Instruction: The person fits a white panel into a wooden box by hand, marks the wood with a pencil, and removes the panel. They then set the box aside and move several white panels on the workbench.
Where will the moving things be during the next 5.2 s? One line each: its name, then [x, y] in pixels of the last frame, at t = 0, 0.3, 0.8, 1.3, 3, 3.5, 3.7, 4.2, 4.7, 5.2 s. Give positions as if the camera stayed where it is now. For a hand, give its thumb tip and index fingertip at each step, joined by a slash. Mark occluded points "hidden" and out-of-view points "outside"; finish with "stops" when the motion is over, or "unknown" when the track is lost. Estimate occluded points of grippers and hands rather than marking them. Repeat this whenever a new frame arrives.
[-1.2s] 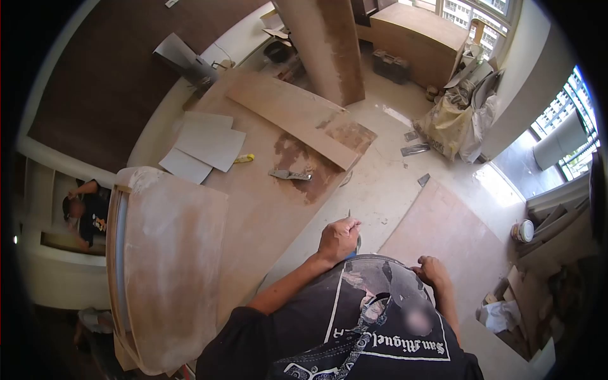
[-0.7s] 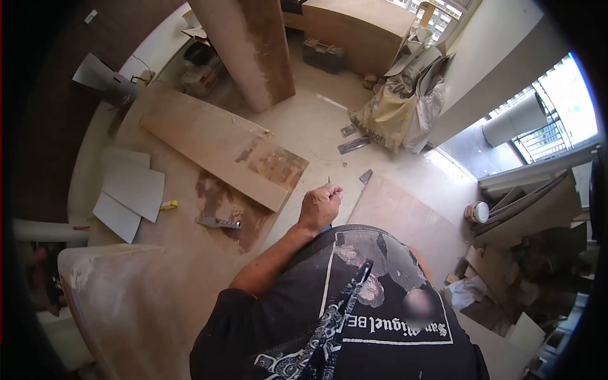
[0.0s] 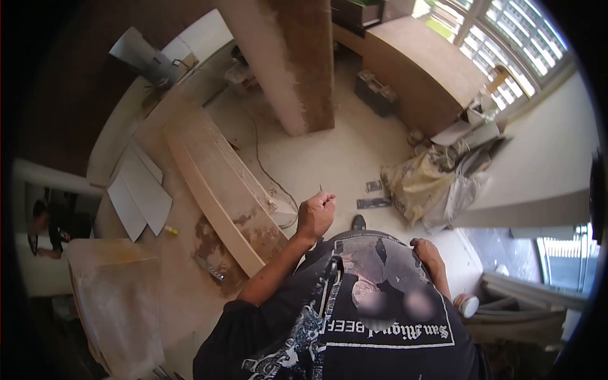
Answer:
yellow pencil: [321, 190] [303, 174] [247, 138] hidden hidden hidden hidden hidden hidden hidden
left hand: [333, 202]/[333, 197] [316, 178]/[315, 176] [251, 140]/[236, 136] [204, 118]/[205, 119] unknown
right hand: [407, 250]/[412, 245] [402, 189]/[407, 182] [357, 143]/[359, 143] [299, 95]/[300, 95] unknown

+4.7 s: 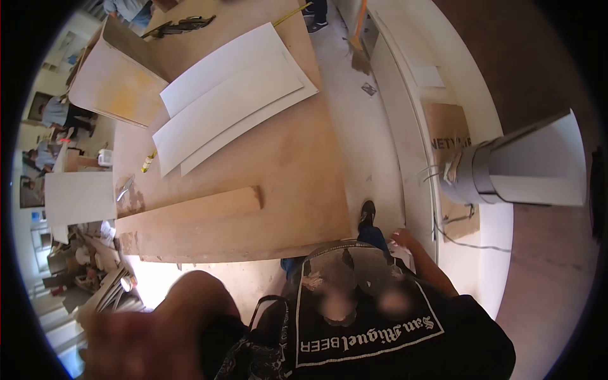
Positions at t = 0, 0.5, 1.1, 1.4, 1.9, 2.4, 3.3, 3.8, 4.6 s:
stack of white panels: [231, 98] [231, 98] [231, 98] [231, 98] [231, 98] [248, 91] [234, 25] outside [237, 54]
right hand: [390, 234]/[391, 238] [428, 196]/[428, 200] [419, 141]/[419, 143] [402, 95]/[403, 97] [289, 90]/[274, 67] [310, 79]/[299, 66] outside outside outside/[275, 5]

